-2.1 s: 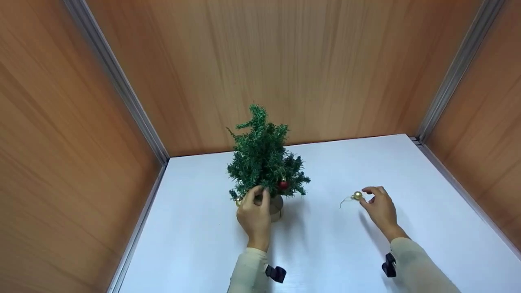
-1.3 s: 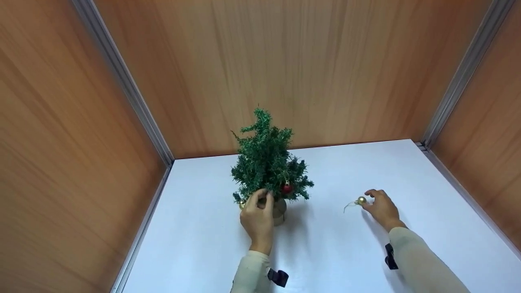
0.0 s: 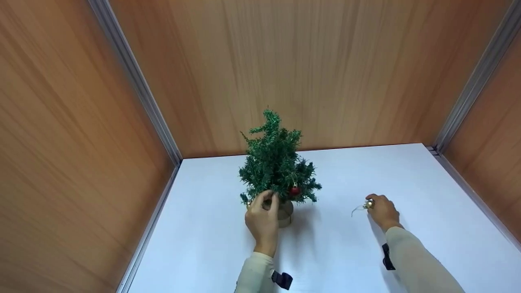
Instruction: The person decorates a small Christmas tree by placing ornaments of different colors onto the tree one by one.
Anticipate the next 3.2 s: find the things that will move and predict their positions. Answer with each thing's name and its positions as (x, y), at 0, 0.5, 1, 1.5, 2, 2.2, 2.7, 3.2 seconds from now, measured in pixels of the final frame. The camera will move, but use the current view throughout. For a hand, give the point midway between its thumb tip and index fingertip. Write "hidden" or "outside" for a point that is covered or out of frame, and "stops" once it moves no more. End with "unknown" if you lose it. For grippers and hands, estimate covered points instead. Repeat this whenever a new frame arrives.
gold ball ornament: (370, 204) (370, 206) (368, 206) (367, 205) (366, 204) (363, 204) (360, 204) (356, 202)
right hand: (364, 205) (363, 206) (361, 206) (361, 205) (359, 204) (357, 204) (353, 203) (350, 202)

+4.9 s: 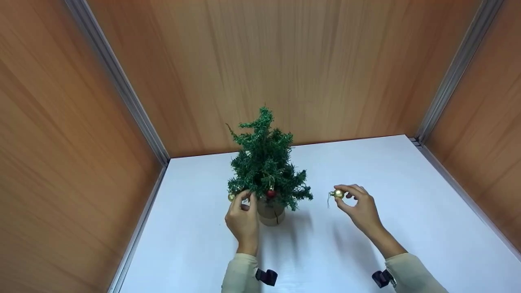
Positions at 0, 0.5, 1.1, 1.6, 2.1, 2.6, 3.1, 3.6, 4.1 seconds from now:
gold ball ornament: (339, 194) (337, 196) (331, 200) (326, 199) (323, 201) (321, 204) (321, 208) (321, 212) (323, 216)
left hand: (248, 192) (252, 196) (253, 198) (256, 202) (298, 222) (307, 215) (302, 208) stops
right hand: (331, 193) (330, 196) (323, 199) (317, 199) (315, 200) (313, 204) (312, 207) (313, 211) (315, 216)

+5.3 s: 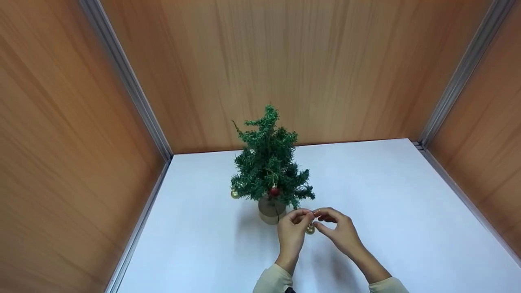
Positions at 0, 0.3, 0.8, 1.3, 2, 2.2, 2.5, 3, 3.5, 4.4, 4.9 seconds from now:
gold ball ornament: (310, 230) (311, 230) (311, 230) (311, 229) (304, 224) (301, 222) (300, 219) (296, 216) (295, 216) (295, 218) (294, 221)
left hand: (309, 213) (308, 212) (307, 213) (304, 214) (296, 210) (293, 208) (290, 205) (286, 203) (286, 202) (286, 205) (286, 208)
right hand: (309, 218) (308, 217) (308, 217) (308, 216) (301, 210) (299, 208) (297, 205) (294, 202) (293, 200) (294, 204) (293, 206)

